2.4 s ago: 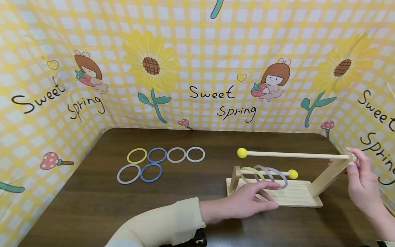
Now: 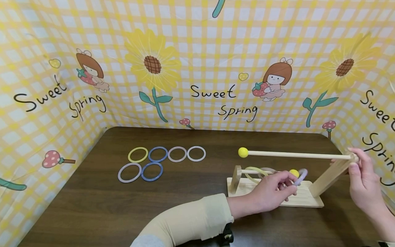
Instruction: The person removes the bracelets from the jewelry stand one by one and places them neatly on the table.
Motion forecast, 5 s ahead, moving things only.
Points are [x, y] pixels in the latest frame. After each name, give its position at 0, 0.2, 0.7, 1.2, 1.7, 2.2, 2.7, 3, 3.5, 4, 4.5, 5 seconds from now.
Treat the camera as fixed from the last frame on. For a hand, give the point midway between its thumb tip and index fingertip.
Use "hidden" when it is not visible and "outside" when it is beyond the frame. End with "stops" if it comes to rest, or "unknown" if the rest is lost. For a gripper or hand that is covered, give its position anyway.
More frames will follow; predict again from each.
lavender bracelet: [299, 178] [305, 189] [288, 192] [264, 197] [226, 189] [198, 180] [185, 168] [178, 166] [176, 170] [175, 172] stops
left hand: [289, 185] [289, 186] [273, 189] [252, 193] [216, 185] [190, 175] [177, 165] [171, 160] [171, 161] [172, 161] [169, 163] [169, 164]

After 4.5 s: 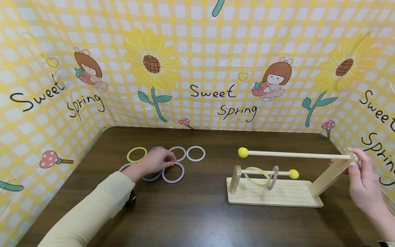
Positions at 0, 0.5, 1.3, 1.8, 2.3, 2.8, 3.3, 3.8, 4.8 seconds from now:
brownish mauve bracelet: [273, 178] [273, 178] [273, 178] [273, 178] [273, 178] [273, 178] [276, 176] [277, 179] [295, 177]
pale yellow-green bracelet: [257, 176] [257, 176] [257, 176] [257, 176] [257, 176] [263, 176] [268, 175] [273, 177] [273, 177]
left hand: [169, 163] [168, 164] [199, 174] [240, 189] [262, 190] [267, 190] [277, 190] [276, 189] [287, 185]

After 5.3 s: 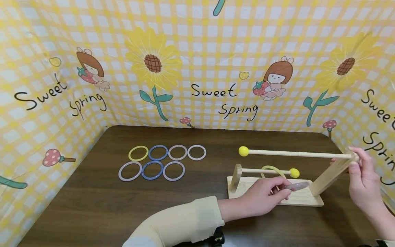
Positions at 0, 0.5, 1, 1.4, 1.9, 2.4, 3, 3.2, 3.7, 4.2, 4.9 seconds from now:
brownish mauve bracelet: [296, 187] [268, 211] [230, 193] [210, 177] [197, 165] [195, 164] [198, 169] stops
left hand: [283, 191] [256, 203] [220, 189] [201, 173] [187, 158] [186, 155] [193, 160] [193, 160] [192, 163] [191, 162] [201, 167]

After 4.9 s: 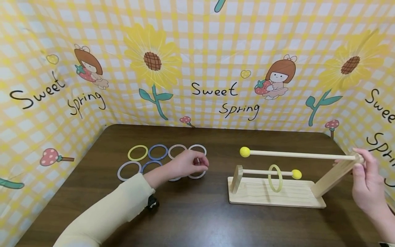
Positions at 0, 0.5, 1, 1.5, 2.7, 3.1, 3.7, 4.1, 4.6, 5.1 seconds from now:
pale yellow-green bracelet: [275, 178] [275, 178] [275, 178] [275, 178] [280, 181] [289, 181] [303, 185] [295, 190] [272, 195] [228, 187]
left hand: [201, 167] [218, 180] [241, 186] [260, 187] [276, 187] [284, 186] [292, 189] [283, 191] [257, 193] [216, 187]

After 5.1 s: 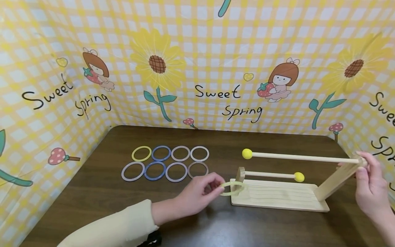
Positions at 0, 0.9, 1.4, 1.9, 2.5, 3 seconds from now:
pale yellow-green bracelet: [230, 188] [169, 160] [146, 166] [127, 184] [121, 196] [123, 196]
left hand: [218, 187] [156, 158] [135, 158] [124, 171] [122, 183] [120, 184]

